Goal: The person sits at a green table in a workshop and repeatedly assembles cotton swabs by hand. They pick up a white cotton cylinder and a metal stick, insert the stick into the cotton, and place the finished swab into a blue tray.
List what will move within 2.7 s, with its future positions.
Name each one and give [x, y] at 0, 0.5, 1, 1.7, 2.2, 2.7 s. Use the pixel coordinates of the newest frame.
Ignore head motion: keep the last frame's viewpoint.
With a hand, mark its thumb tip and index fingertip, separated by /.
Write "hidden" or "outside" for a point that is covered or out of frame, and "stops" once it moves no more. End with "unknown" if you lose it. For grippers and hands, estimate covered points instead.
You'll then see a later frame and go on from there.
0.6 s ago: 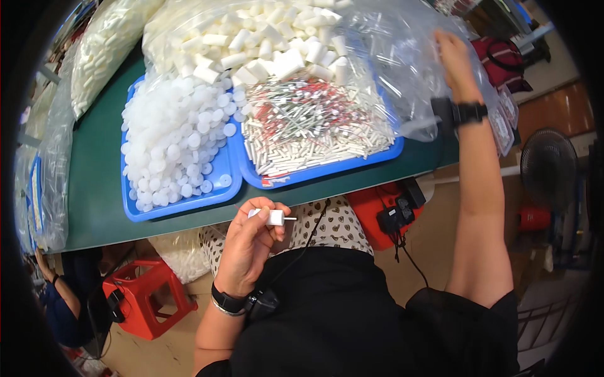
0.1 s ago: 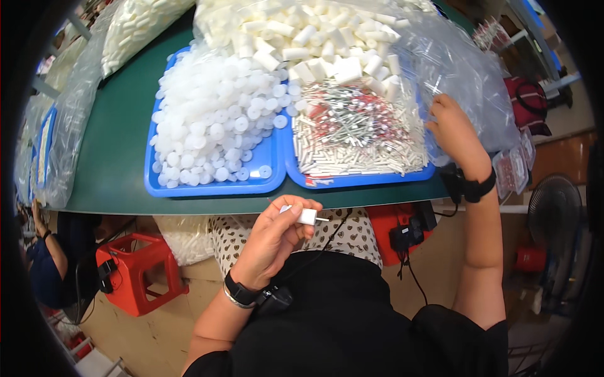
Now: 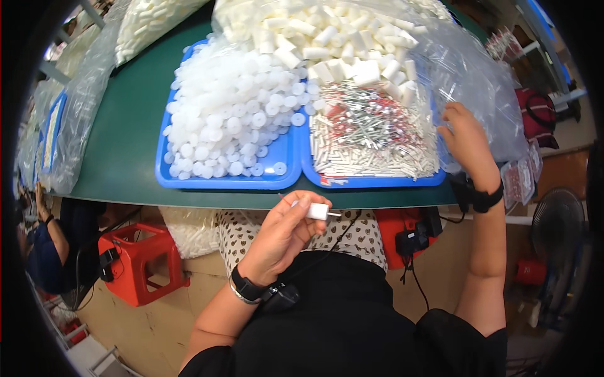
white cotton cylinder with metal stick: [318, 211] [313, 209] [310, 214] [313, 216] [305, 210] [305, 214]
clear plastic tube: hidden [336, 210] [334, 214] [303, 218] [292, 209] [294, 211]
left hand: [305, 197]/[317, 201] [303, 199]/[310, 198] [321, 220]/[320, 199] [299, 204]/[324, 180] [282, 193]/[316, 179] [279, 197]/[313, 182]
right hand: [443, 124]/[447, 114] [337, 223]/[339, 204] [327, 225]/[324, 210] [311, 223]/[314, 205] [303, 221]/[305, 201] [299, 222]/[304, 205]

